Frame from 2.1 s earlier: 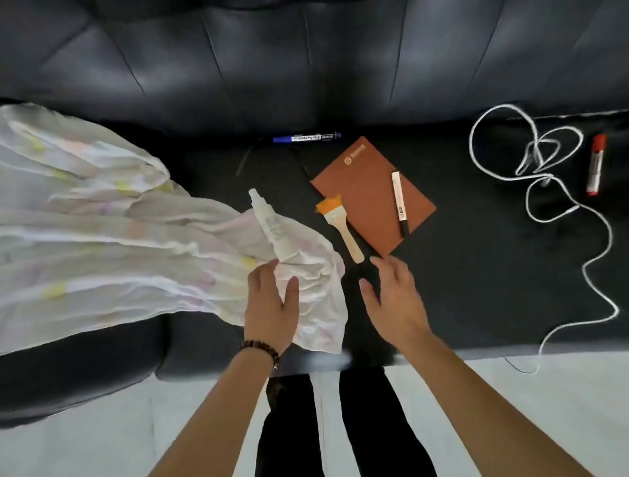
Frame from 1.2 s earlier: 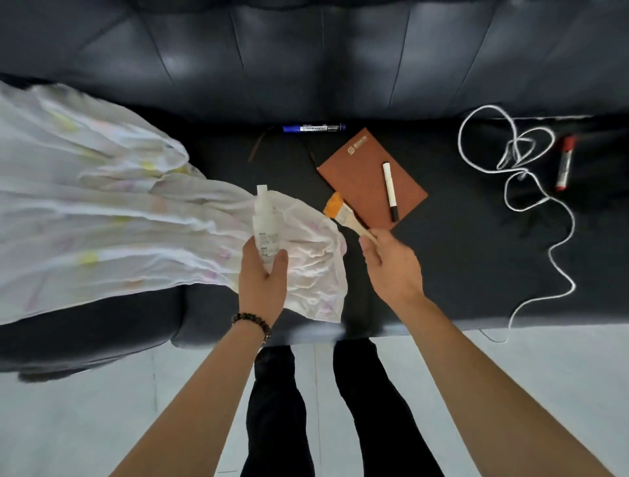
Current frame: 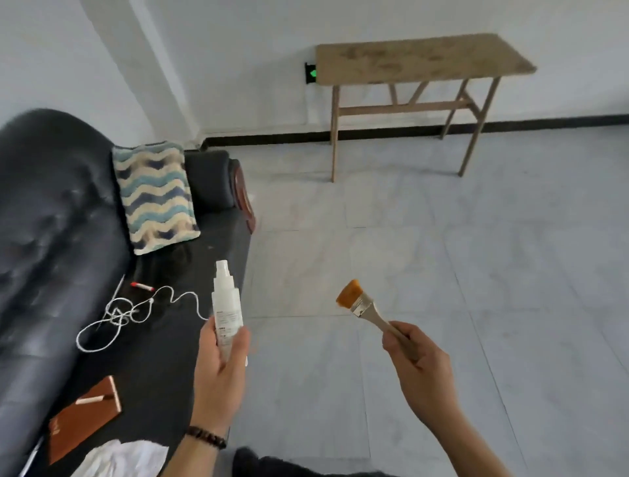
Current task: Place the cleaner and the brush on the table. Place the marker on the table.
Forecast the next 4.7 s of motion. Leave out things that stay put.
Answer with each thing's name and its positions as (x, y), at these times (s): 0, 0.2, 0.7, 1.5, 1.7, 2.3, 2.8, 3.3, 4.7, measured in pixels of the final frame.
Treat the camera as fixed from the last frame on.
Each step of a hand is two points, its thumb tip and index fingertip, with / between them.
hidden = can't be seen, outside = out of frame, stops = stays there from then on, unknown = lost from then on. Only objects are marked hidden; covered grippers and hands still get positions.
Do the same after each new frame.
white spray bottle: (227, 310) (350, 258) (462, 127) (524, 15) (508, 11) outside (484, 15) (481, 21) hidden
wooden brush with orange bristles: (370, 311) (469, 278) (544, 145) (566, 30) (544, 24) (520, 3) (498, 20) (487, 34) hidden
left hand: (248, 329)/(239, 315) (360, 284)/(343, 268) (464, 147)/(452, 143) (525, 29)/(515, 30) (508, 19)/(500, 25) outside (485, 20)/(478, 23) (480, 28)/(475, 28) (474, 55)/(467, 51)
right hand: (387, 335)/(381, 333) (480, 305)/(475, 301) (553, 166)/(551, 159) (570, 44)/(569, 39) (548, 36)/(547, 32) (525, 10)/(523, 9) (501, 25)/(498, 26) (490, 42)/(491, 38) (462, 26)/(453, 29)

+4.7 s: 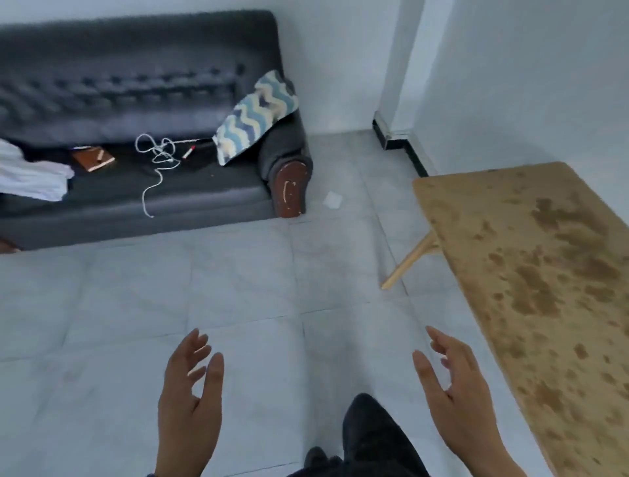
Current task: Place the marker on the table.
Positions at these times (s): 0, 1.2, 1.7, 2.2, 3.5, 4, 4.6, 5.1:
blue permanent marker: hidden (75, 149) (75, 149) (75, 149) (62, 142) outside outside outside
white marker with black cap: (100, 155) (100, 155) (100, 155) (100, 155) (94, 156) (8, 83) outside outside
left hand: (219, 359)/(205, 330) outside outside outside (64, 147)/(62, 151) outside outside outside
right hand: (421, 351)/(424, 329) (38, 111)/(44, 99) (34, 89)/(43, 83) (44, 107)/(53, 104) (90, 154)/(96, 157) (3, 86)/(3, 82) outside outside

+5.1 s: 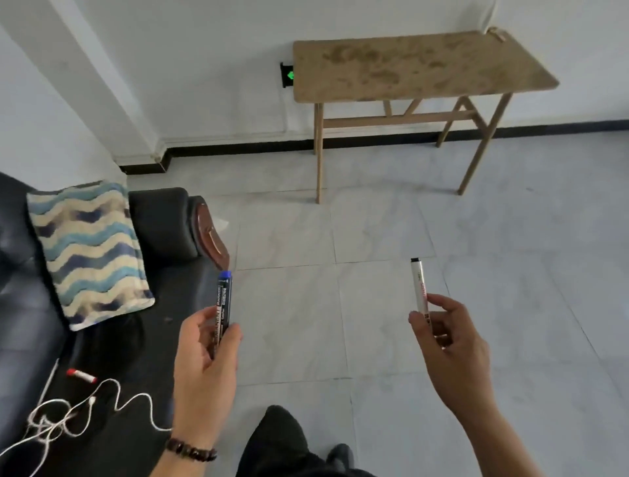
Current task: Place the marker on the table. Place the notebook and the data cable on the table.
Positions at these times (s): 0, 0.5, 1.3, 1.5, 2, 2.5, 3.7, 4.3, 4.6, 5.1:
blue permanent marker: (223, 307) (408, 114) outside outside outside (485, 14) outside hidden hidden hidden
white marker with black cap: (422, 294) (524, 133) (575, 1) outside outside (497, 19) outside hidden hidden hidden
left hand: (238, 326)/(228, 310) (400, 144)/(398, 135) (511, 7)/(506, 5) (500, 14)/(504, 3) (494, 4)/(492, 1) (481, 31)/(474, 32) outside (574, 52)/(565, 47) (609, 104)/(613, 97) (545, 187)/(538, 195)
right hand: (411, 316)/(423, 304) (512, 156)/(521, 149) (564, 22)/(569, 16) (549, 18)/(551, 13) (532, 2)/outside (493, 29)/(492, 31) outside (546, 23)/(531, 22) (540, 59)/(529, 51) (480, 133)/(463, 129)

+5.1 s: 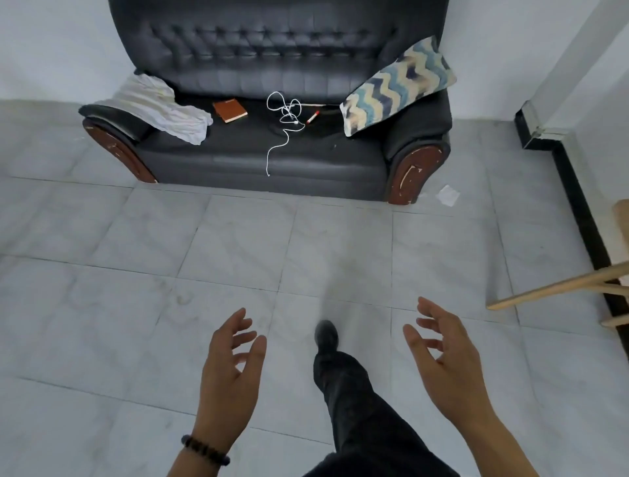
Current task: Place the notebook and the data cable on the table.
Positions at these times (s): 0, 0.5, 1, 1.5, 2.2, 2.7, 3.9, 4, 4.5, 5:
brown notebook: (230, 110) (230, 110) (230, 110) (230, 110) (229, 107) (235, 118) (238, 31) (232, 17) outside (291, 45)
white data cable: (283, 104) (283, 104) (283, 104) (283, 104) (283, 104) (279, 113) (277, 13) outside outside (272, 111)
thin white data cable: (278, 146) (278, 146) (278, 146) (278, 146) (278, 146) (278, 146) (280, 87) (273, 78) (281, 103) (281, 103)
left hand: (259, 340)/(246, 311) (193, 133)/(182, 121) (180, 59)/(174, 53) (206, 32)/(203, 21) (232, 99)/(218, 101) (240, 114)/(226, 113) (228, 16)/(229, 16) (221, 3)/(222, 3) outside (283, 21)/(293, 26)
right hand: (408, 329)/(416, 300) (285, 109)/(292, 100) (258, 49)/(264, 38) (259, 41)/(264, 36) (269, 99)/(280, 95) (279, 104)/(284, 109) (278, 9)/(278, 17) outside outside (239, 121)/(242, 119)

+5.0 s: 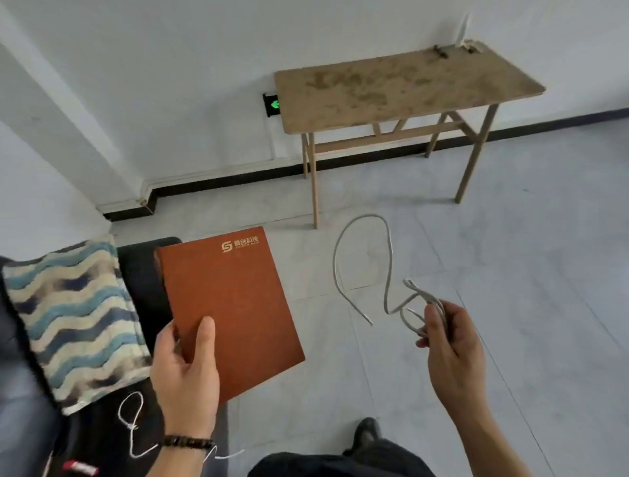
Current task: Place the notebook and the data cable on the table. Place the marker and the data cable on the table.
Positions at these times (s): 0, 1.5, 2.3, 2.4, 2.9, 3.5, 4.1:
brown notebook: (231, 310) (474, 18) (461, 31) (460, 33) (463, 48) stops
white data cable: (386, 280) (526, 16) (499, 16) (491, 27) (485, 45) (481, 48) (481, 48)
left hand: (206, 315)/(196, 310) (470, 9)/(461, 13) (455, 25)/(451, 28) (455, 27)/(450, 30) (461, 45)/(450, 47) (460, 45)/(449, 47) (507, 32)/(495, 30)
right hand: (433, 307)/(427, 306) (544, 17)/(542, 16) (512, 12)/(511, 15) (503, 23)/(500, 28) (486, 42)/(489, 51) (489, 36)/(490, 42) (530, 25)/(521, 35)

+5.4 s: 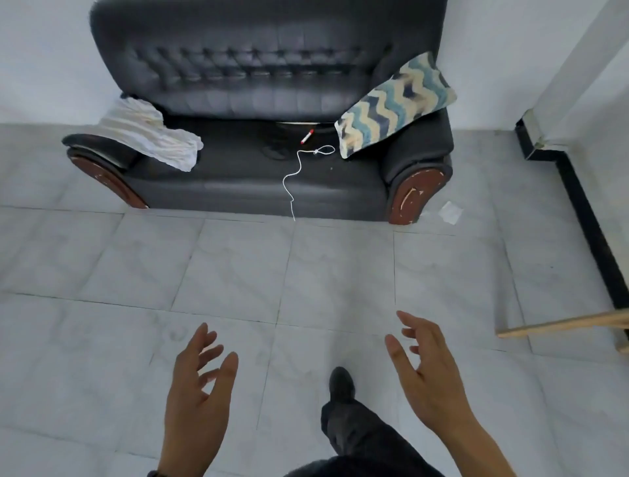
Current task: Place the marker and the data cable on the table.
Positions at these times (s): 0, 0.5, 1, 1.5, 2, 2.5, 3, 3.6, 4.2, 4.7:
thin white data cable: (298, 169) (298, 169) (298, 169) (298, 169) (298, 169) (298, 169) (321, 163) (315, 87) (319, 166) (421, 366)
white marker with red cap: (308, 136) (308, 136) (308, 136) (308, 136) (308, 136) (302, 139) (287, 142) (280, 28) (343, 51) (484, 184)
left hand: (231, 358)/(209, 323) (194, 187)/(175, 168) (220, 67)/(214, 56) (261, 70)/(258, 66) (295, 133)/(292, 131) (298, 143)/(296, 144) (283, 144)/(283, 145) (274, 31)/(274, 30) (323, 46)/(329, 63) (466, 184)/(464, 188)
right hand: (390, 341)/(396, 314) (290, 157)/(299, 147) (289, 64)/(301, 61) (304, 69)/(312, 67) (295, 137)/(307, 136) (299, 164)/(305, 157) (309, 146)/(312, 141) (315, 42)/(324, 42) (324, 106)/(347, 117) (466, 330)/(494, 347)

